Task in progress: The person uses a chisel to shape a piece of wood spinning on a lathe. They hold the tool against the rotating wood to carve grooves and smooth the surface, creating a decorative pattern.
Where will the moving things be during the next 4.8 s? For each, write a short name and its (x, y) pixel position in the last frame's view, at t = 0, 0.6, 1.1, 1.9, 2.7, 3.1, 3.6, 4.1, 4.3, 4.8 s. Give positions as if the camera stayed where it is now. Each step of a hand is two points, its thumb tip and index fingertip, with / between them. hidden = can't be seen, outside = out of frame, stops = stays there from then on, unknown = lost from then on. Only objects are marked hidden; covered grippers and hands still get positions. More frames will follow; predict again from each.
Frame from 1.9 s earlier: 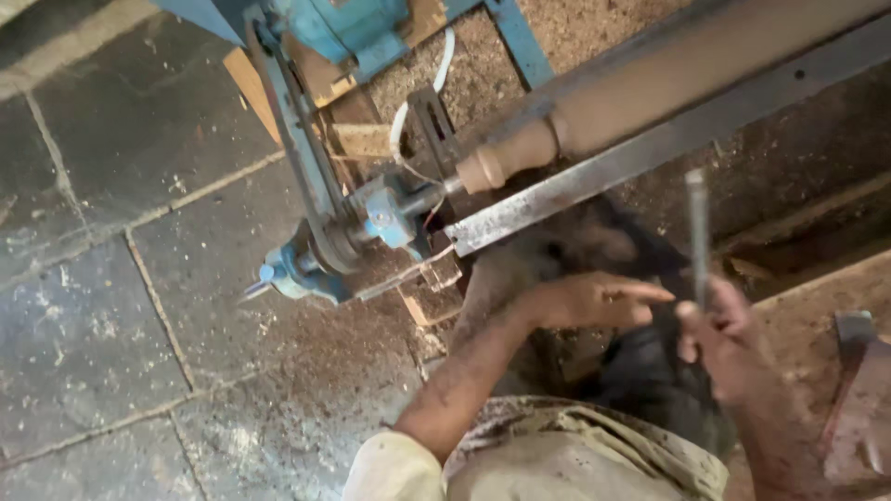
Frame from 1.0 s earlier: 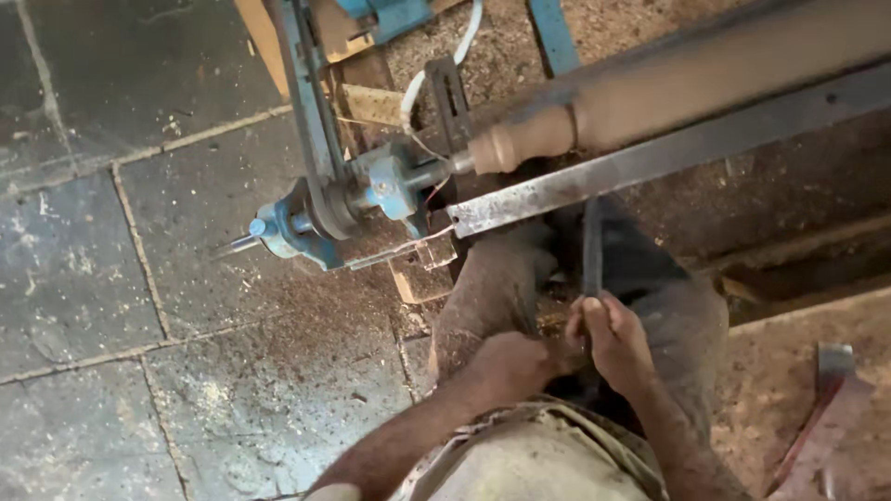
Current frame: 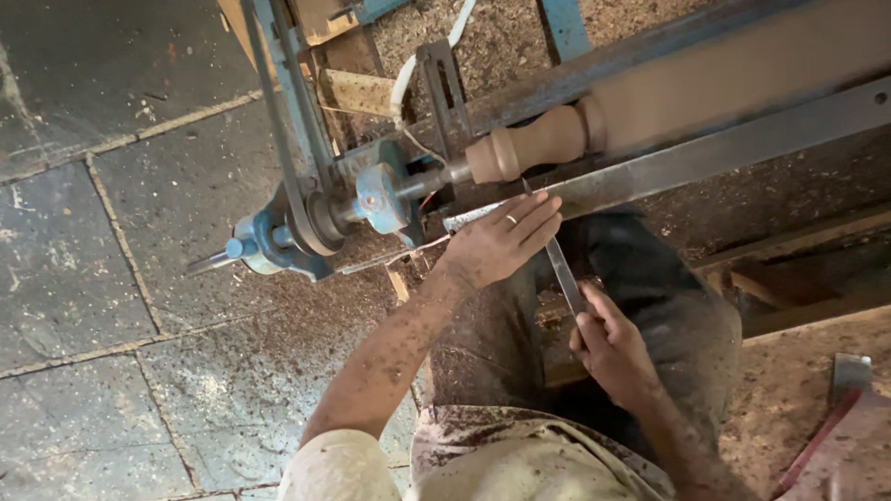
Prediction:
pointed steel chisel: (561, 269) (563, 263) (564, 265) (552, 273) (724, 397) (738, 394) stops
round-nosed flat steel chisel: hidden hidden hidden hidden (678, 375) (708, 438) (641, 275) (549, 256) (552, 251) (554, 250)
left hand: (532, 241)/(555, 215) (531, 240)/(552, 208) (539, 237)/(551, 214) (549, 232)/(538, 213) (495, 318)/(495, 289) (519, 325)/(514, 298) (592, 249)/(581, 205) (514, 222)/(539, 195) (515, 224)/(539, 191) (516, 223)/(540, 188)
right hand: (581, 318)/(576, 300) (582, 313)/(581, 279) (579, 314)/(577, 281) (560, 315)/(560, 284) (688, 444)/(704, 433) (659, 398)/(658, 382) (641, 340)/(640, 316) (570, 306)/(571, 268) stops

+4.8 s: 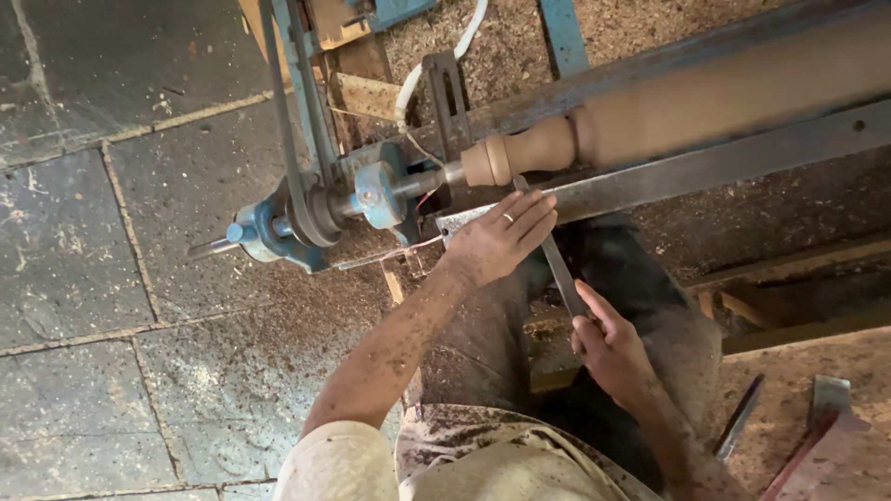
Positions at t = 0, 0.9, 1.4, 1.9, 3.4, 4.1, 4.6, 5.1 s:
round-nosed flat steel chisel: (560, 271) (554, 269) (548, 273) (538, 278) (564, 276) (574, 272) (580, 263) (594, 253)
left hand: (525, 244)/(550, 212) (528, 241)/(551, 211) (528, 236)/(550, 208) (526, 238)/(550, 208) (543, 235)/(570, 211) (542, 236)/(567, 208) stops
right hand: (574, 321)/(572, 284) (564, 318)/(568, 282) (553, 318)/(557, 284) (534, 320)/(543, 287) (565, 324)/(573, 287) (583, 318)/(586, 280) (599, 313)/(599, 272) (624, 295)/(616, 258)

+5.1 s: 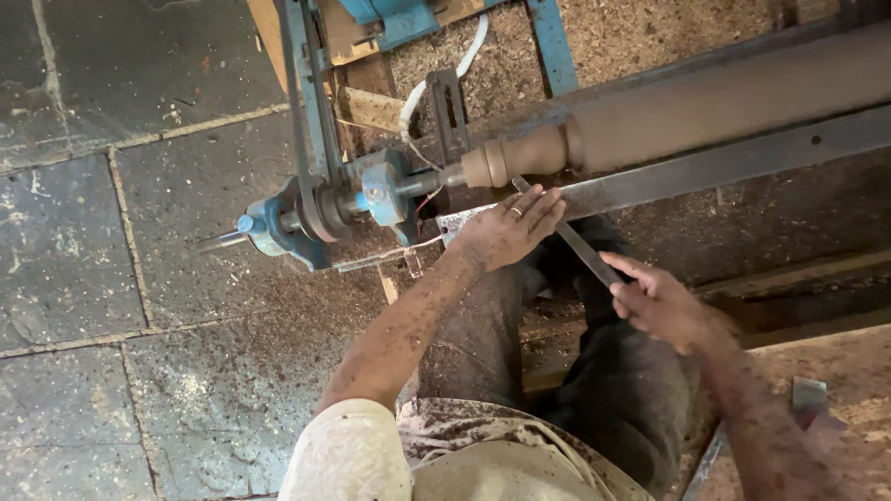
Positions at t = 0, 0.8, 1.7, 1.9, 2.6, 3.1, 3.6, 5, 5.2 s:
round-nosed flat steel chisel: (582, 250) (598, 238) (505, 280) (505, 280) (507, 271) (507, 272) (514, 267) (514, 274) (497, 277)
left hand: (534, 230)/(557, 201) (534, 228)/(558, 198) (506, 239)/(514, 222) (503, 238)/(513, 221) stops
right hand: (610, 289)/(602, 256) (631, 269)/(617, 239) (525, 324)/(536, 288) (524, 322)/(535, 288) (533, 318)/(540, 285) (537, 315)/(542, 283) (546, 311)/(549, 276) (546, 309)/(548, 274) (519, 318)/(528, 286)

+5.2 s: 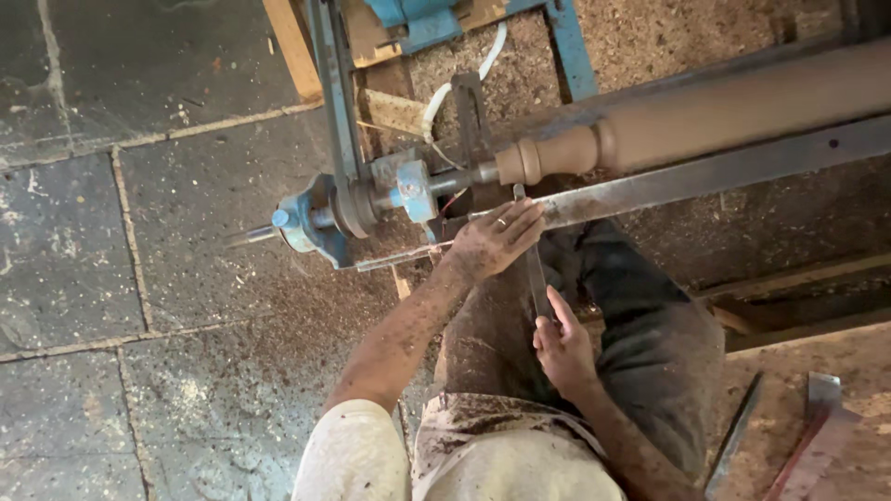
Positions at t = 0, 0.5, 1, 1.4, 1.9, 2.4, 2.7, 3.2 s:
round-nosed flat steel chisel: (536, 277) (542, 271) (559, 265) (561, 282) (686, 354) (741, 461) (752, 452) (752, 452)
red sandpaper strip: (814, 456) (814, 456) (814, 456) (814, 456) (814, 456) (814, 456) (800, 471) (627, 298)
left hand: (524, 239)/(536, 220) (529, 236)/(538, 215) (519, 236)/(533, 212) (581, 364)/(588, 323) (499, 302)/(492, 287) (517, 329)/(520, 311) (522, 333)/(524, 314) (563, 254)/(547, 240)
right hand: (539, 323)/(546, 292) (559, 316)/(560, 284) (578, 303)/(574, 268) (561, 324)/(555, 297) (661, 390)/(671, 362) (657, 473)/(676, 464) (725, 464)/(748, 457) (589, 313)/(583, 287)

